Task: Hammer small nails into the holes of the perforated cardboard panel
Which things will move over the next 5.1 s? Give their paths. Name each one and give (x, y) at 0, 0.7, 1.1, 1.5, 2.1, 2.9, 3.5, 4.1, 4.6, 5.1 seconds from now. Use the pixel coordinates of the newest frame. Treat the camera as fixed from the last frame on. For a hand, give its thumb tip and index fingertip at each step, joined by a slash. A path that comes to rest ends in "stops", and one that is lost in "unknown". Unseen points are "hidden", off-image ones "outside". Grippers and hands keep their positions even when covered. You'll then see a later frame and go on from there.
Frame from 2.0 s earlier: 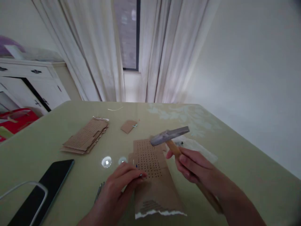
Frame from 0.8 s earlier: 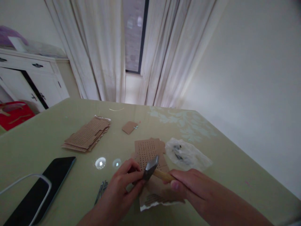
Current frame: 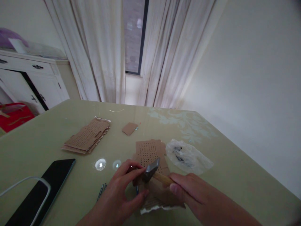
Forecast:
wooden-handled hammer: (171, 183) (183, 155) (184, 157) (181, 158) (179, 158) (181, 168) (179, 170) (173, 175) (176, 172) (184, 175)
small steel nail: hidden hidden (123, 160) (145, 172) (141, 172) (147, 172) (145, 171) (144, 169) (146, 172) (148, 175)
left hand: (143, 189)/(149, 175) (109, 187)/(110, 188) (121, 162)/(119, 165) (140, 176)/(142, 176) (143, 174)/(145, 173) (145, 175)/(151, 173) (145, 173)/(147, 175) (145, 171)/(146, 180) (146, 173)/(147, 181) (147, 175)/(148, 183)
right hand: (171, 184)/(171, 194) (181, 146)/(174, 146) (181, 147)/(172, 145) (179, 148)/(170, 148) (177, 149)/(168, 149) (177, 165)/(169, 173) (175, 172)/(180, 186) (170, 175)/(174, 190) (174, 174)/(180, 189) (180, 177)/(177, 189)

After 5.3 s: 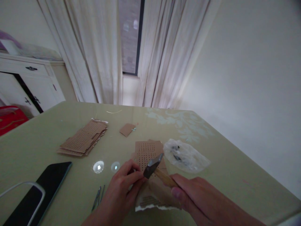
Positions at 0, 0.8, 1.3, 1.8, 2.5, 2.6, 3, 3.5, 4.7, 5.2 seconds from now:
wooden-handled hammer: (172, 183) (169, 186) (177, 175) (180, 151) (176, 156) (176, 156) (175, 158) (174, 158) (179, 173) (186, 174)
small steel nail: hidden hidden hidden hidden hidden hidden (137, 166) (144, 170) (149, 172) (149, 171)
left hand: (143, 176)/(144, 185) (145, 187)/(147, 169) (143, 184)/(146, 169) (113, 175)/(107, 181) (112, 180)/(110, 184) (116, 175)/(112, 180) (136, 166)/(134, 164) (144, 171)/(143, 174) (145, 172)/(147, 175) (145, 173)/(149, 175)
right hand: (173, 189)/(171, 199) (168, 189)/(166, 196) (172, 173)/(173, 191) (177, 143)/(168, 145) (173, 148)/(165, 150) (173, 148)/(165, 151) (172, 148)/(162, 151) (171, 149)/(162, 151) (179, 175)/(180, 186) (181, 177)/(179, 191)

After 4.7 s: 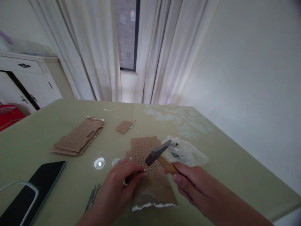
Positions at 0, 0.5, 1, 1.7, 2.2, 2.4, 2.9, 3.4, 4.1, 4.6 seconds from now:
wooden-handled hammer: (175, 173) (182, 174) (170, 182) (167, 188) (176, 151) (174, 155) (171, 157) (169, 157) (168, 158) (179, 164)
small steel nail: hidden hidden hidden hidden hidden hidden (138, 163) (144, 170) (145, 169) (149, 170)
left hand: (140, 171)/(143, 174) (141, 172)/(145, 174) (143, 174)/(146, 179) (145, 186)/(149, 170) (111, 177)/(107, 179) (107, 181)/(108, 185) (137, 165)/(136, 167) (145, 171)/(143, 175) (144, 170)/(144, 173) (145, 171)/(147, 173)
right hand: (174, 176)/(176, 186) (176, 178)/(175, 192) (170, 184)/(174, 199) (166, 191)/(168, 203) (174, 139)/(165, 141) (171, 144)/(162, 146) (168, 146)/(159, 150) (167, 147)/(158, 151) (166, 148)/(157, 151) (174, 163)/(171, 173)

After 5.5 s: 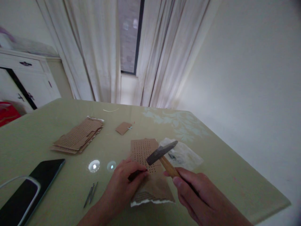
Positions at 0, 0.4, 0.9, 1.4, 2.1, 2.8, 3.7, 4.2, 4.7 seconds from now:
wooden-handled hammer: (176, 176) (170, 181) (175, 179) (165, 185) (175, 156) (170, 158) (170, 159) (174, 161) (178, 177)
small steel nail: hidden hidden hidden hidden (92, 188) (116, 164) (148, 169) stops
left hand: (145, 172)/(145, 175) (146, 173)/(147, 179) (146, 174)/(148, 176) (145, 185)/(148, 169) (92, 192)/(83, 200) (119, 159)/(114, 160) (144, 168)/(144, 172) (145, 169)/(147, 172) (146, 170)/(151, 173)
right hand: (170, 178)/(174, 197) (169, 182)/(172, 200) (172, 179)/(170, 194) (163, 187)/(164, 200) (171, 145)/(162, 147) (169, 149)/(158, 151) (169, 149)/(158, 151) (172, 155)/(163, 160) (176, 179)/(185, 201)

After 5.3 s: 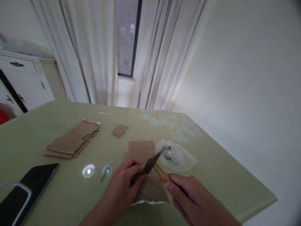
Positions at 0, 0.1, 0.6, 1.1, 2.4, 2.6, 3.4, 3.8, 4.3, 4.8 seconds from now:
wooden-handled hammer: (168, 181) (168, 181) (168, 180) (171, 155) (166, 157) (166, 157) (171, 164) (174, 177) (178, 175) (166, 186)
small steel nail: (104, 173) (104, 173) (104, 173) hidden (143, 171) (142, 171) (147, 170) (149, 172) (150, 173) (148, 174)
left hand: (143, 173)/(147, 178) (143, 174)/(147, 179) (147, 184)/(148, 168) (115, 160)/(115, 164) (143, 172)/(143, 174) (143, 172)/(143, 175) (145, 172)/(147, 174) (146, 172)/(149, 176) (147, 173)/(150, 178) (152, 186)/(152, 172)
right hand: (166, 182)/(174, 204) (166, 182)/(174, 203) (164, 182)/(165, 197) (167, 148)/(159, 151) (164, 147)/(155, 151) (164, 147)/(155, 151) (168, 162)/(168, 175) (174, 177)/(180, 196) (172, 180)/(180, 201) (167, 187)/(170, 203)

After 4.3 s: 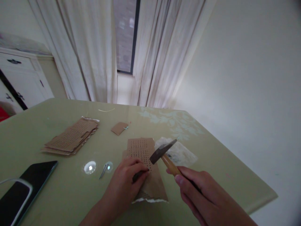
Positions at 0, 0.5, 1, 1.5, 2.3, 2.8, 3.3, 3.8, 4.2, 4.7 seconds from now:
wooden-handled hammer: (177, 173) (165, 184) (169, 162) (166, 152) (165, 153) (165, 155) (165, 155) (171, 167) (179, 167) (175, 169)
small steel nail: (149, 171) (146, 172) (144, 173) (141, 174) (141, 174) hidden hidden hidden hidden hidden
small steel nail: (103, 171) (103, 171) (103, 171) (103, 166) (103, 161) (141, 168) (141, 169) (144, 167) stops
left hand: (146, 171)/(148, 176) (150, 183)/(150, 169) (145, 180)/(145, 165) (102, 168)/(100, 172) (105, 157)/(102, 162) (141, 166)/(140, 168) (142, 168)/(141, 171) (143, 169)/(145, 171) stops
right hand: (170, 178)/(178, 199) (165, 185)/(169, 200) (166, 160)/(164, 174) (164, 143)/(154, 145) (163, 145)/(154, 147) (163, 144)/(153, 147) (163, 144)/(153, 147) (168, 165)/(168, 181) (176, 167)/(184, 188) (170, 170)/(176, 193)

